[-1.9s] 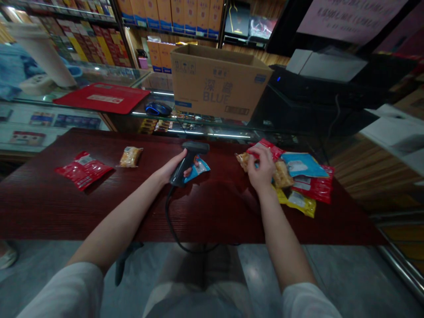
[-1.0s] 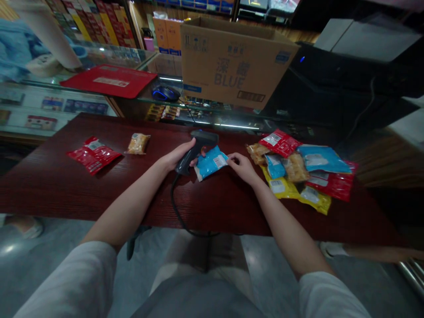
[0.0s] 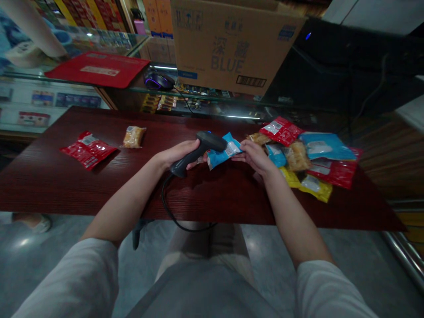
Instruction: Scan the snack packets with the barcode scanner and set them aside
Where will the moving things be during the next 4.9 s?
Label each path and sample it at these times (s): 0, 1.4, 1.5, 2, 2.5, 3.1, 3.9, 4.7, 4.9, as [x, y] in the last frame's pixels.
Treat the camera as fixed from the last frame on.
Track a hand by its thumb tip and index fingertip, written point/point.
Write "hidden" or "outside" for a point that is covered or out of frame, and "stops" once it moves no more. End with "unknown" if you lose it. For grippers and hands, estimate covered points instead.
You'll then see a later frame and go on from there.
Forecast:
black barcode scanner: [201, 148] [194, 141] [192, 140] [148, 120] [158, 121] [202, 142] [193, 162] [199, 167] [201, 167]
blue snack packet: [225, 151] [311, 132] stops
clear packet of golden biscuits: [134, 136] [134, 136] [134, 136] hidden hidden hidden [232, 166] [239, 165] [271, 170]
left hand: [204, 141]/[207, 154] [194, 132]/[202, 147] [193, 131]/[201, 146] [147, 114]/[158, 124] [160, 111]/[172, 124] [205, 136]/[214, 144] [197, 157]/[201, 161] [203, 161]/[208, 168] [204, 162]/[209, 167]
right hand: [237, 148]/[241, 148] [341, 112]/[347, 119] [341, 115]/[347, 113] [257, 149]/[253, 149] [252, 151]/[248, 149] [224, 160]/[222, 152] [227, 170]/[237, 156] [237, 165]/[247, 153] [263, 167]/[276, 158]

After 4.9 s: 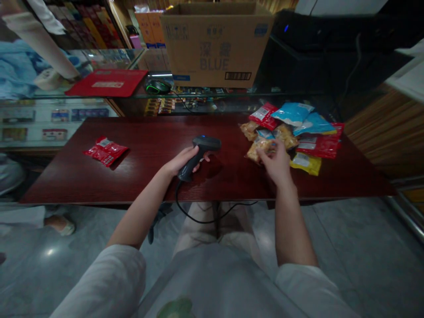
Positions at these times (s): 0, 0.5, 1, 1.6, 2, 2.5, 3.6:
black barcode scanner: [199, 153] [189, 149] [191, 147] [242, 157] [275, 159] [272, 160] [251, 148]
clear packet of golden biscuits: [260, 149] [256, 159] [256, 159] [260, 159] [254, 158] [239, 145] [215, 136]
left hand: [200, 147]/[206, 154] [190, 144]/[197, 150] [192, 140]/[201, 147] unknown
right hand: [254, 149]/[266, 141] [267, 156]/[266, 153] [264, 159]/[264, 159] [236, 167]/[241, 156] [269, 166]/[269, 160] [266, 166]/[264, 156] [247, 153]/[242, 147]

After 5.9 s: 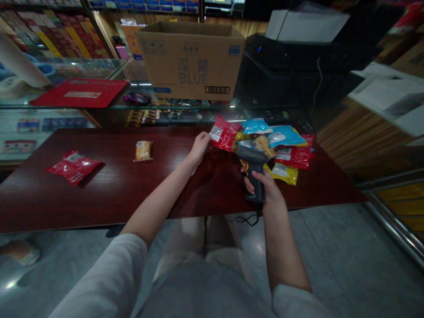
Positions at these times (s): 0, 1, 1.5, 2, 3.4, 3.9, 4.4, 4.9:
black barcode scanner: [254, 167] [250, 169] [347, 139] [304, 142] [221, 158] [217, 162] [217, 163] [224, 159]
red snack packet: [224, 133] [208, 157] [158, 151] stops
clear packet of golden biscuits: [224, 143] [224, 143] [224, 143] hidden [185, 141] [190, 143] [188, 143] [164, 140]
left hand: [212, 137]/[209, 139] [197, 145]/[200, 144] [207, 140]/[206, 128] [237, 145]/[235, 135] [183, 143]/[182, 143] [190, 154]/[189, 142] [189, 153]/[186, 141] [184, 154]/[184, 148]
right hand: [251, 173]/[247, 166] [245, 173]/[241, 169] [339, 138]/[326, 141] [297, 139]/[294, 144] [216, 160]/[213, 160] [211, 164]/[210, 164] [212, 164]/[211, 165] [221, 161]/[217, 159]

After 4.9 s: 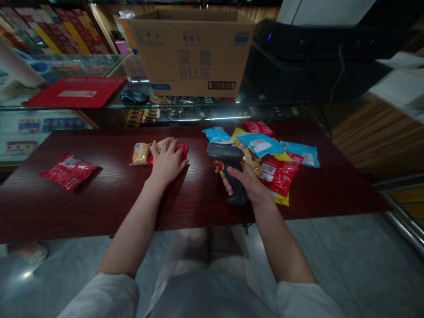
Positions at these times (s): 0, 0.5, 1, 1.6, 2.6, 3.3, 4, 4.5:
black barcode scanner: [231, 165] [238, 159] [236, 159] [232, 164] stops
blue snack packet: [218, 135] [214, 134] [200, 135] [189, 153] [179, 145] [161, 146] stops
clear packet of golden biscuits: [162, 146] [131, 148] stops
clear packet of golden biscuits: [238, 142] [238, 142] [238, 142] hidden hidden [214, 151] [206, 148] [206, 139]
left hand: [186, 157]/[186, 150] [215, 143]/[206, 139] [201, 140]/[186, 118] [187, 161]/[177, 132] [189, 163]/[193, 157] [219, 163]/[215, 144] [207, 154]/[203, 148] [195, 133]/[202, 149]
right hand: [227, 168]/[222, 164] [240, 160]/[227, 158] [237, 161]/[226, 159] [227, 166]/[222, 164] [231, 165]/[225, 163] [236, 161]/[227, 159] [233, 161]/[226, 160] [232, 162]/[225, 165]

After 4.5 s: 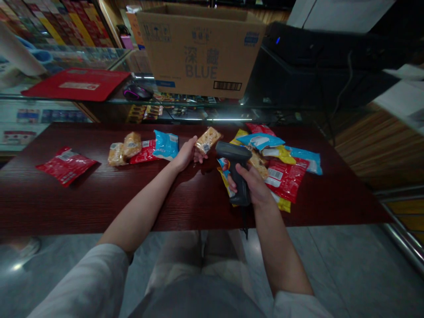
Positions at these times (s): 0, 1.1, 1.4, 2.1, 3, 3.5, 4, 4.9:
black barcode scanner: [237, 166] [236, 167] [237, 166] [245, 162] [244, 163] [236, 168] [237, 166] [263, 162]
clear packet of golden biscuits: [208, 140] [207, 138] [191, 140] [165, 136] [170, 138] stops
blue snack packet: [223, 165] [223, 165] [223, 165] [223, 165] [208, 147] [203, 146] [200, 147] [178, 139]
left hand: [197, 133]/[204, 149] [201, 140]/[199, 143] [188, 146]/[185, 136] [191, 147]/[188, 133] [196, 144]/[193, 140] [193, 136]/[191, 140] [189, 134]/[188, 138] [193, 146]/[190, 130]
right hand: [235, 164]/[227, 167] [231, 166]/[226, 163] [233, 165]/[227, 164] [249, 163]/[236, 160] [247, 163]/[234, 161] [231, 167]/[227, 165] [233, 167]/[229, 166] [262, 161]/[255, 161]

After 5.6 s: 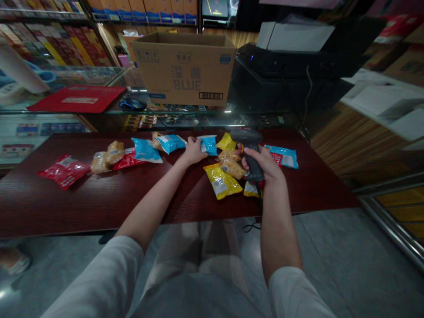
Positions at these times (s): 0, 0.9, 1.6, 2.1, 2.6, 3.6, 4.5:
black barcode scanner: [252, 154] [229, 147] [227, 149] [239, 146] [260, 163] [218, 158] [214, 164]
blue snack packet: [207, 145] [182, 140] [182, 139] [156, 136] [151, 139] stops
yellow snack packet: [222, 180] [222, 180] [222, 180] [222, 180] [223, 184] [180, 141] [175, 140]
left hand: [206, 157]/[202, 143] [187, 152]/[179, 131] [189, 152]/[179, 131] [165, 142]/[145, 123] [219, 187]/[218, 157] [180, 140]/[171, 128] [169, 146]/[173, 130]
right hand: [242, 149]/[242, 149] [221, 149]/[220, 148] [219, 152]/[218, 151] [235, 145]/[230, 143] [256, 166]/[248, 159] [211, 160]/[208, 157] [205, 165]/[205, 160]

